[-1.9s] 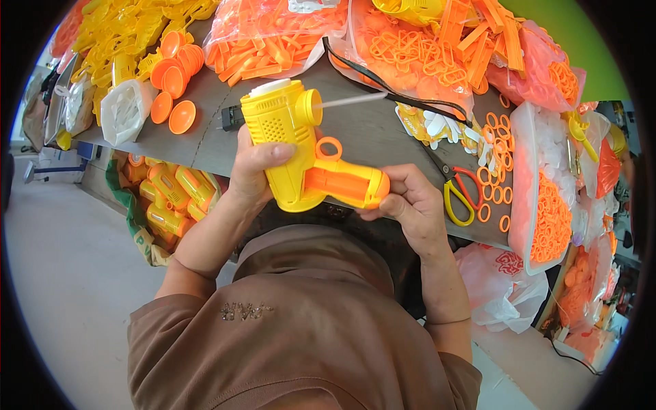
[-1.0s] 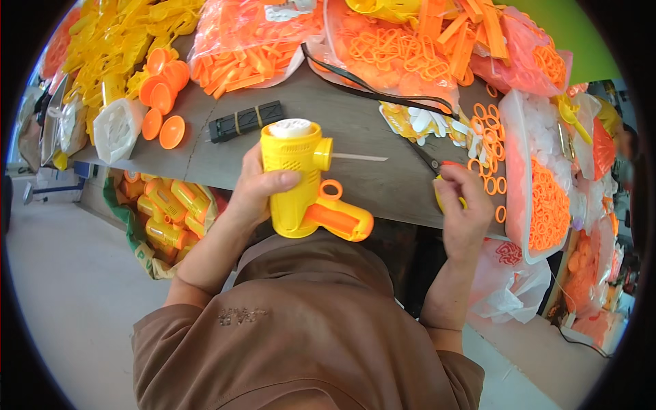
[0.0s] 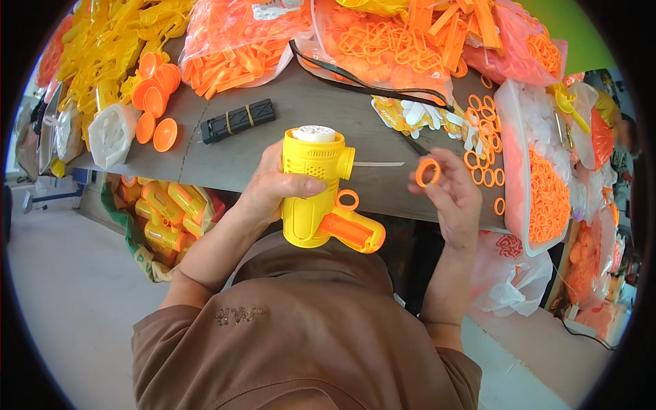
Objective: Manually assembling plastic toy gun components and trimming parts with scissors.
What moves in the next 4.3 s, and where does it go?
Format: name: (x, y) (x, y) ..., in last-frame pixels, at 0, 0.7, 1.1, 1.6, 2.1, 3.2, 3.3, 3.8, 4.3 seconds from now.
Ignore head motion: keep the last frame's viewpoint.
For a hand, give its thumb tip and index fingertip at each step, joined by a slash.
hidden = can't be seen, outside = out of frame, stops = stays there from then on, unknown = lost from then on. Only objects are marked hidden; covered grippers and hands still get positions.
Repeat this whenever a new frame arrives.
yellow toy bubble gun: (313, 191) (313, 189) (314, 218) (302, 192) (314, 197) (326, 189) (329, 190) (328, 200) (328, 222)
small orange ring: (428, 172) (348, 166) (350, 210) (340, 183) (351, 178) (358, 196) (360, 197) (361, 211) (360, 235)
orange nozzle collar: hidden hidden hidden hidden hidden (346, 149) (349, 150) (353, 160) (351, 186)
left hand: (315, 186)/(332, 147) (329, 197)/(325, 148) (327, 255)/(320, 179) (319, 218)/(317, 156) (325, 205)/(330, 155) (343, 214)/(360, 131) (355, 216)/(357, 125) (349, 222)/(364, 139) (342, 245)/(361, 168)
right hand: (430, 186)/(432, 151) (356, 183)/(357, 148) (348, 227)/(353, 207) (347, 195)/(349, 182) (457, 79)/(456, 64) (373, 169)/(343, 127) (364, 169)/(344, 125) (362, 180)/(341, 148) (367, 214)/(337, 185)

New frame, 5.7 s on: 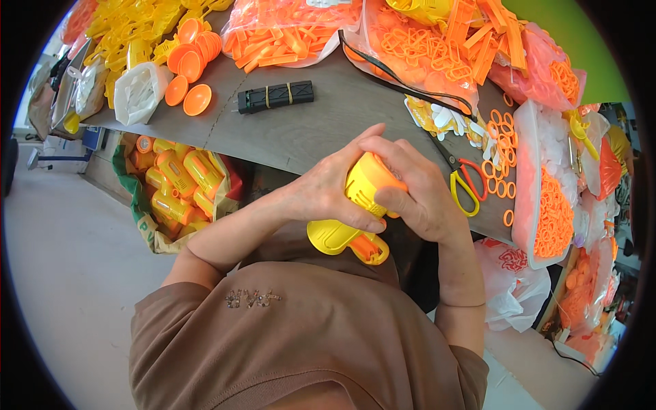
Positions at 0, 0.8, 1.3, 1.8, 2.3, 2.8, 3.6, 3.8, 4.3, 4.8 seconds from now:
yellow toy bubble gun: (359, 203) (362, 170) (372, 156) (369, 162) (378, 163) (379, 161) (367, 165) (362, 165) (359, 150) (361, 154)
small orange ring: hidden (389, 200) (399, 184) (397, 189) (405, 188) (403, 186) (396, 191) (392, 191) (393, 177) (393, 182)
orange nozzle collar: (385, 171) (423, 163) (432, 157) (430, 157) (432, 154) (430, 152) (421, 158) (416, 159) (414, 138) (413, 144)
orange plastic sight rail: hidden hidden hidden hidden hidden hidden hidden (258, 53) (365, 116) (364, 123)
left hand: (378, 224)/(382, 126) (347, 183)/(342, 138) (267, 67)/(264, 53) (267, 69)/(261, 63) (101, 93)/(101, 90) (56, 84)/(54, 83) (274, 59)/(268, 54) (263, 56)/(255, 50) (362, 122)/(370, 110) (353, 128)/(369, 115)
right hand: (371, 194)/(374, 152) (429, 161)/(409, 138) (438, 146)/(418, 131) (428, 151)/(415, 134) (436, 151)/(418, 136) (434, 148)/(418, 135) (419, 155)/(411, 137) (413, 155)/(406, 138) (398, 139)/(401, 114) (403, 141)/(403, 119)

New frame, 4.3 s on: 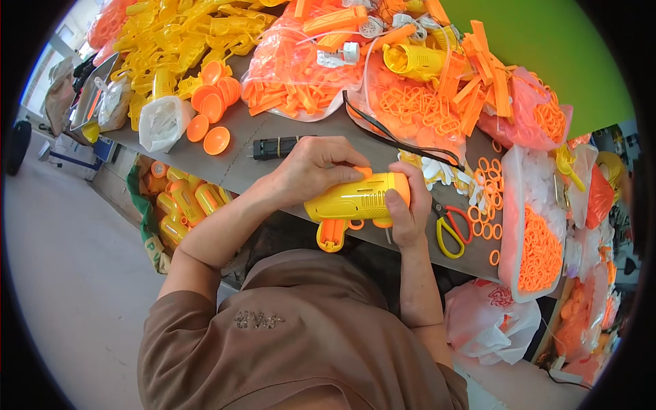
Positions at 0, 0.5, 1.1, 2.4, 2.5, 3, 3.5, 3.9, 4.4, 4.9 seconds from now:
yellow toy bubble gun: (355, 200) (356, 203) (360, 204) (366, 199) (366, 200) (371, 206) (365, 200) (352, 224) (329, 284) (361, 205)
small orange ring: (382, 223) (382, 228) (379, 229) (389, 233) (387, 233) (392, 237) (387, 237) (371, 259) (376, 247) (381, 235)
orange nozzle collar: (402, 191) (401, 195) (399, 196) (421, 203) (419, 203) (424, 210) (427, 209) (409, 238) (381, 311) (416, 208)
orange plastic sight rail: (361, 171) (360, 177) (357, 183) (369, 176) (369, 177) (376, 182) (375, 175) (357, 200) (338, 270) (361, 179)
orange dome cap: (216, 140) (216, 140) (216, 140) (216, 140) (216, 140) (220, 137) (313, 183) (306, 208) (289, 266) (316, 194)
left hand: (358, 177)/(366, 166) (351, 181)/(365, 170) (353, 229)/(358, 170) (356, 219)/(352, 169) (354, 222)/(352, 168) (229, 149)/(223, 139) (304, 161)/(319, 164) (309, 172)/(333, 178) (331, 215)/(358, 244) (325, 138)/(358, 164)
right hand: (388, 192)/(392, 169) (392, 193)/(394, 173) (392, 193)/(390, 177) (418, 200)/(409, 185) (417, 201)/(409, 186) (419, 208)/(412, 192) (423, 210)/(414, 187) (392, 245)/(405, 211) (361, 317)/(371, 284) (417, 200)/(408, 187)

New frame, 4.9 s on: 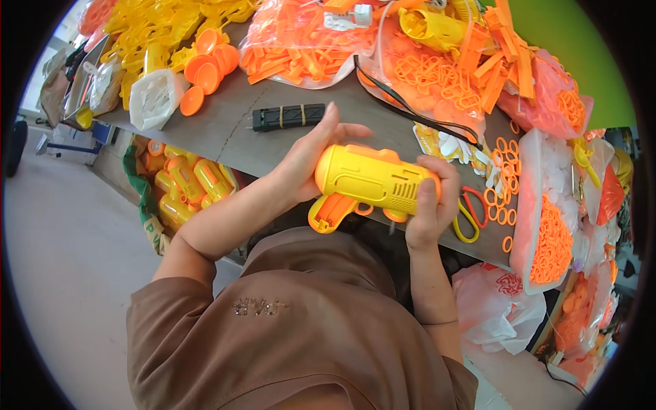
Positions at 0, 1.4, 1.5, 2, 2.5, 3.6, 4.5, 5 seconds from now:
yellow toy bubble gun: (373, 182) (394, 162) (395, 161) (375, 160) (374, 159) (390, 168) (394, 173) (394, 173)
small orange ring: (395, 216) (413, 192) (413, 191) hidden hidden (405, 199) stops
orange nozzle collar: (435, 189) (439, 171) (440, 171) hidden hidden (432, 182) stops
orange plastic sight rail: (373, 153) (393, 139) (394, 138) (393, 137) hidden (387, 142) hidden hidden
orange dome cap: (323, 169) (355, 157) (355, 156) hidden hidden (347, 154) hidden hidden
orange oval trim loop: hidden (446, 85) (448, 85) (378, 155) (375, 154) (380, 162) (387, 163) (391, 164)
yellow Bubble sticker: hidden hidden hidden hidden hidden (477, 150) (436, 143) (432, 149)
yellow Bubble sticker: hidden hidden hidden hidden hidden hidden (427, 135) (371, 160)
left hand: (333, 106)/(369, 136) (379, 177)/(376, 131) (378, 176)/(377, 131) (378, 173)/(376, 133) (379, 174)/(379, 135) (362, 159)/(362, 134) (433, 129)/(428, 136) (387, 139)/(380, 142)
right hand: (437, 180)/(426, 164) (442, 82)/(443, 81) (450, 77)/(449, 79) (396, 170)/(390, 147) (395, 170)/(386, 149) (470, 160)/(474, 157) (443, 146)/(439, 139) (438, 167)/(448, 160)

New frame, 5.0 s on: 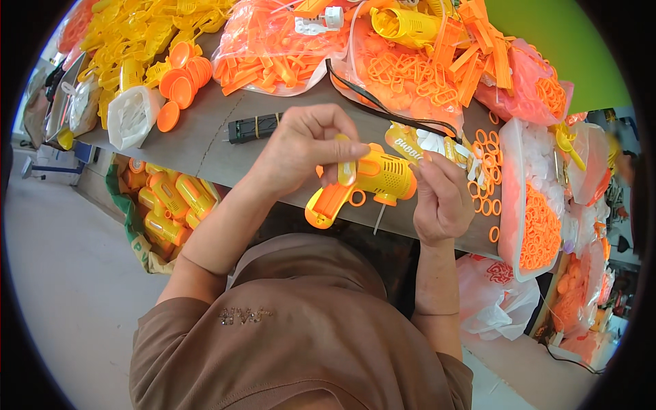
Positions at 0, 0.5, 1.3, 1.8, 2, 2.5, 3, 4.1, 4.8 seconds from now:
yellow toy bubble gun: (371, 176) (371, 176) (371, 176) (360, 172) (358, 170) (358, 171) (358, 168) (386, 168) (370, 169)
orange nozzle collar: (412, 182) (412, 182) (412, 182) (412, 181) hidden hidden hidden (326, 159) hidden
orange plastic sight rail: hidden hidden (363, 144) (364, 147) (365, 147) (365, 147) (365, 147) (377, 143) (373, 143)
yellow Bubble sticker: (408, 150) (388, 158) (402, 159) (382, 168) (362, 169) (362, 169) (360, 168) hidden hidden
yellow Bubble sticker: (346, 166) (344, 175) hidden hidden hidden hidden hidden (284, 165) hidden
left hand: (361, 143)/(355, 147) (372, 150)/(370, 154) (321, 204)/(315, 195) (321, 207)/(312, 196) (321, 206)/(313, 196) (312, 200)/(313, 195) (311, 197)/(312, 193) (273, 149)/(277, 153) (341, 197)/(341, 185)
right hand: (416, 166)/(425, 159) (399, 175)/(407, 168) (412, 174)/(417, 158) (395, 181)/(400, 163) (379, 180)/(383, 160) (376, 181)/(382, 159) (373, 193)/(380, 166) (327, 181)/(319, 151) (452, 105)/(451, 97)

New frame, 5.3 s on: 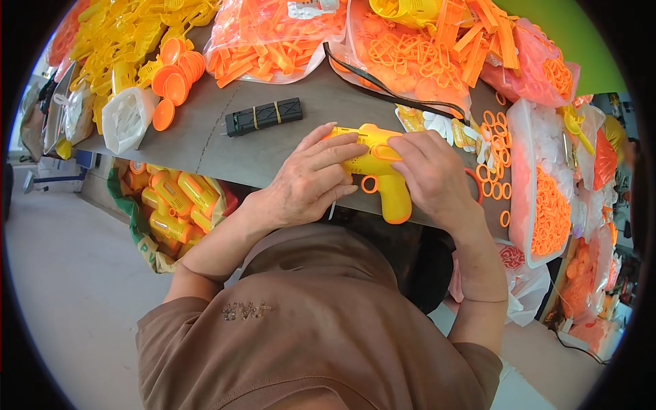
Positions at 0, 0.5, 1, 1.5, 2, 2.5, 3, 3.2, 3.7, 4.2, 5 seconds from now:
orange plastic sight rail: (378, 128) (376, 127) (390, 134) (390, 134) (390, 134) (390, 134) (383, 130) stops
yellow Bubble sticker: hidden hidden (370, 169) (398, 170) (373, 163) (375, 220) (433, 159) (441, 153) (415, 155) (392, 157) (393, 159)
left hand: (349, 189)/(345, 182) (352, 193)/(346, 185) (361, 138)/(369, 141) (373, 149)/(381, 151) (378, 171)/(383, 178) (372, 237)/(375, 227) (350, 178)/(374, 155) (348, 178)/(374, 154) (347, 180)/(373, 156) (351, 181)/(376, 157) (350, 182)/(383, 158)
right hand: (398, 164)/(396, 142) (398, 168)/(394, 154) (380, 200)/(402, 171) (400, 186)/(417, 178) (383, 216)/(412, 203) (391, 238)/(388, 233) (435, 171)/(442, 160) (444, 165)/(455, 152) (423, 164)/(427, 144) (399, 170)/(408, 147) (398, 171)/(407, 147)

